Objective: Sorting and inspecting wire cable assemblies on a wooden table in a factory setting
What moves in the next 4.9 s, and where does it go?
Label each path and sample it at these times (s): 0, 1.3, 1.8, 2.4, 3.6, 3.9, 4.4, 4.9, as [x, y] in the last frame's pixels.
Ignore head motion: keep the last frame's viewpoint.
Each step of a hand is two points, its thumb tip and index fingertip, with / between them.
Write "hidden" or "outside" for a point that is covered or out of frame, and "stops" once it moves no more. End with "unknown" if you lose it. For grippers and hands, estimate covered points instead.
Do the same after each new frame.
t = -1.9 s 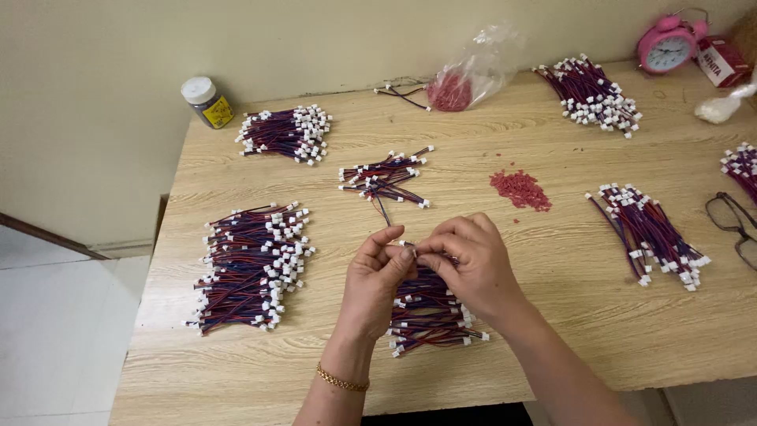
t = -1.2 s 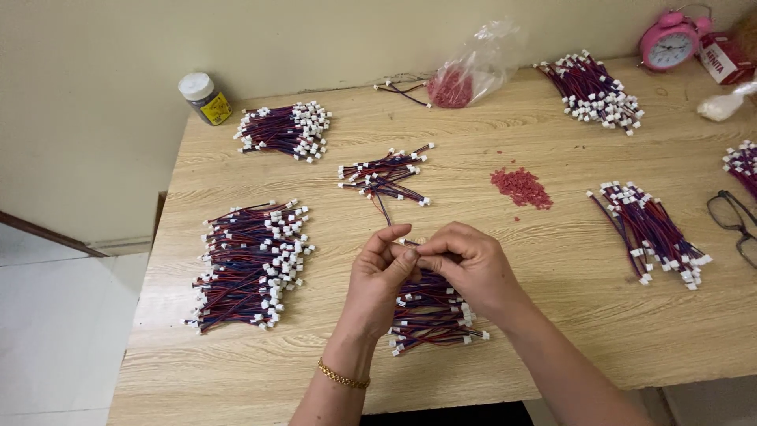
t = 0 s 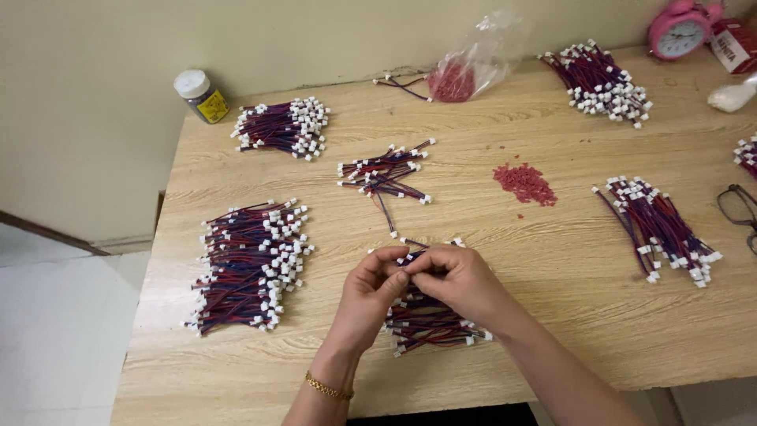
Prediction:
red and blue cable with white connectors: [386, 214] [368, 197] [406, 230] [430, 247] [445, 256] [432, 263] [426, 276] [424, 279]
left hand: [407, 274]/[405, 252] [370, 209]/[364, 195] [378, 241]/[378, 231] [395, 251]/[398, 244] [415, 267]/[404, 248] [415, 268]/[404, 250] [418, 277]/[408, 252] [419, 279]/[409, 251]
right hand: [414, 281]/[408, 276] [532, 222]/[534, 218] [535, 219]/[533, 210] [465, 256]/[463, 245] [432, 268]/[427, 259] [429, 268]/[428, 264] [424, 281]/[423, 271] [426, 286]/[425, 276]

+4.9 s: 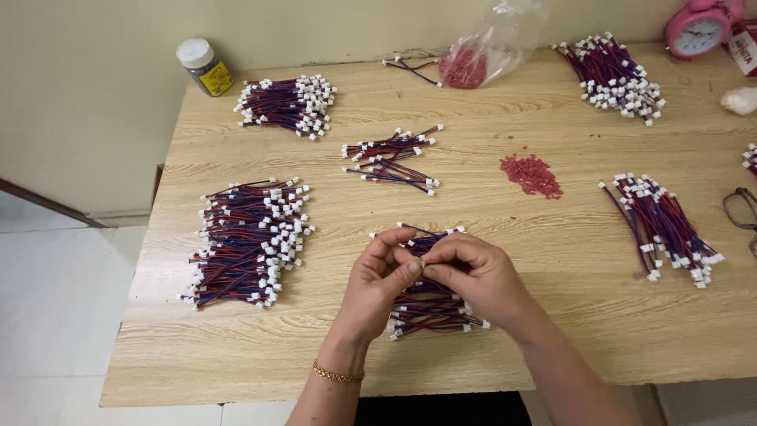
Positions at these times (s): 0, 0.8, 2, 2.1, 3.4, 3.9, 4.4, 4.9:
red and blue cable with white connectors: [426, 263] [404, 232] hidden hidden hidden hidden hidden hidden
red and blue cable with white connectors: hidden hidden [395, 203] [412, 210] [429, 243] [431, 250] [425, 253] [419, 242]
left hand: [419, 264]/[411, 235] [364, 200]/[371, 195] [363, 195]/[368, 192] [377, 205]/[382, 202] [412, 246]/[405, 230] [417, 252]/[410, 229] [417, 253]/[411, 223] [423, 255]/[423, 229]
right hand: [427, 270]/[426, 260] [412, 234]/[404, 228] [496, 224]/[500, 219] [476, 230]/[478, 222] [430, 247]/[426, 238] [422, 259]/[421, 243] [425, 260]/[422, 250] [425, 253]/[421, 241]

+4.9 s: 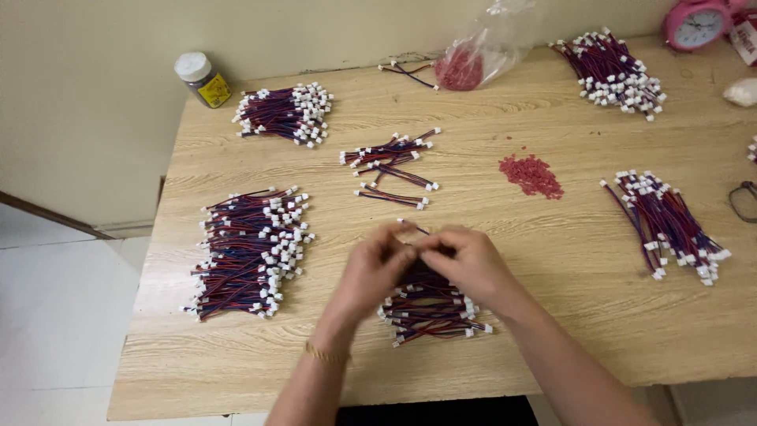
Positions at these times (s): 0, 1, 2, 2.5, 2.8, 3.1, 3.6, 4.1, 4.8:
red and blue cable with white connectors: [389, 199] [399, 202] [419, 219] [418, 247] [452, 240] [425, 256] [420, 264] [419, 269] hidden
left hand: [421, 260]/[420, 234] [368, 219]/[367, 213] [387, 234]/[388, 224] [400, 247]/[403, 240] [406, 251]/[408, 240] [410, 255]/[402, 237] [415, 265]/[408, 241] [413, 273]/[408, 242] [367, 197]/[367, 185]
right hand: [423, 258]/[419, 246] [536, 219]/[535, 209] [498, 219]/[502, 214] [434, 255]/[433, 245] [425, 261]/[423, 248] [421, 255]/[422, 248] [417, 266]/[419, 260] [424, 277]/[421, 270] [515, 216]/[508, 205]

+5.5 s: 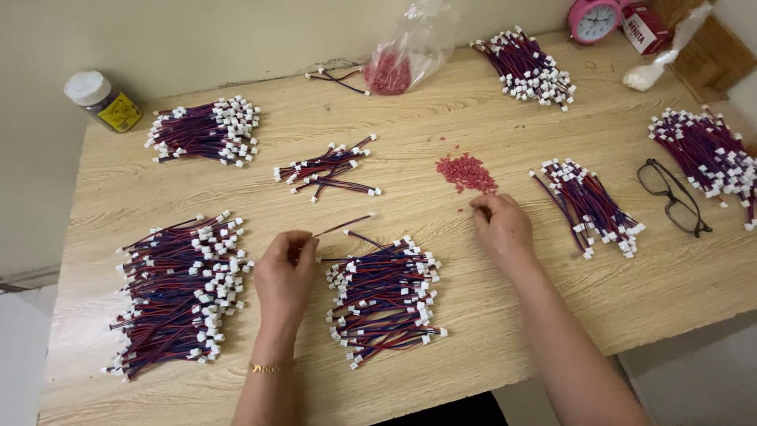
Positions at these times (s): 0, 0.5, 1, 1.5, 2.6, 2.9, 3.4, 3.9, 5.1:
red and blue cable with white connectors: [344, 224] [356, 239] [366, 258] [376, 264] [366, 287] [366, 291] [348, 258] hidden hidden
red and blue cable with white connectors: hidden hidden hidden hidden [345, 190] [345, 190] [345, 190] [346, 184] [361, 237]
left hand: [316, 246]/[312, 239] [316, 261]/[310, 251] [337, 268]/[334, 258] [347, 274]/[348, 261] [360, 285]/[350, 265] [365, 294]/[356, 267] [307, 202]/[310, 190] [313, 191]/[307, 185] [322, 262]/[323, 248]
right hand: [478, 214]/[474, 206] [462, 210]/[466, 209] [413, 256]/[403, 248] [375, 281]/[369, 271] [366, 289]/[362, 283] [373, 295]/[368, 287] [361, 263]/[349, 255] [497, 210]/[492, 195] [477, 221]/[480, 220]

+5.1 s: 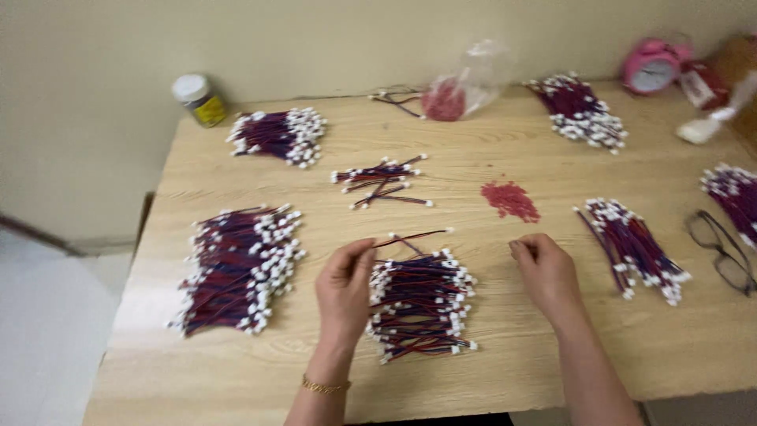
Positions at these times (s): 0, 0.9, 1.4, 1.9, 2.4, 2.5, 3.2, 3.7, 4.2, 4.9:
red and blue cable with white connectors: [414, 235] [407, 268] [410, 278] [415, 295] [408, 310] [406, 308] [437, 300] [432, 267] [397, 247] [394, 248]
left hand: [372, 256]/[375, 244] [398, 273]/[393, 260] [401, 278]/[395, 262] [404, 293]/[398, 271] [399, 306]/[394, 286] [396, 302]/[390, 279] [421, 295]/[411, 272] [419, 264]/[414, 246] [391, 249]/[385, 227] [372, 195]/[372, 183]
right hand: [517, 244]/[519, 244] [410, 272]/[405, 266] [409, 282]/[406, 276] [417, 297]/[410, 291] [408, 308]/[404, 306] [407, 309]/[403, 305] [437, 299]/[434, 295] [427, 273]/[428, 264] [402, 261]/[397, 248] [413, 247]/[404, 241]

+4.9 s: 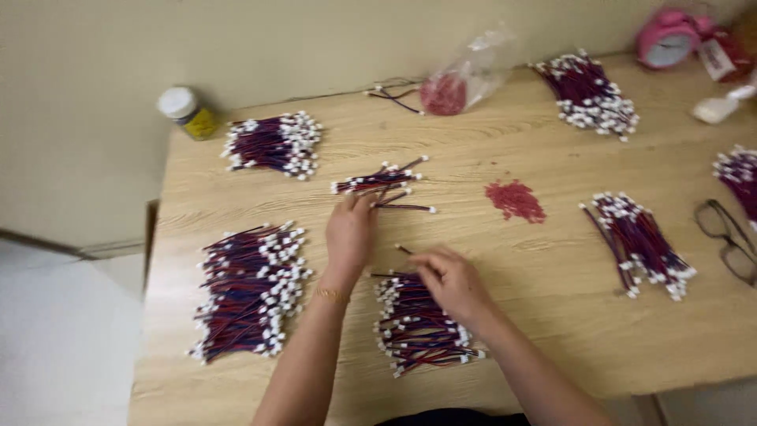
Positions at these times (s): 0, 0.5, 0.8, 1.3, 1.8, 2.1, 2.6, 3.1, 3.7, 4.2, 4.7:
red and blue cable with white connectors: [403, 207] [379, 208] [396, 254] [412, 250] [433, 257] [419, 266] [454, 263] [427, 285] [417, 290] [412, 297] hidden
left hand: [374, 210]/[373, 198] [378, 210]/[378, 207] [353, 243]/[362, 241] [380, 272]/[381, 260] [390, 270]/[392, 259] [394, 271]/[398, 258] [402, 276]/[401, 260] [410, 284]/[399, 259] [409, 289]/[402, 266] [407, 301]/[400, 275] [361, 247]/[356, 232]
right hand: [418, 267]/[409, 261] [509, 231]/[510, 220] [510, 242]/[508, 233] [493, 228]/[495, 224] [482, 249]/[477, 238] [442, 274]/[434, 270] [420, 285]/[418, 274] [417, 288]/[415, 284] [413, 295]/[409, 287] [416, 305]/[411, 297] [447, 248]/[439, 238]

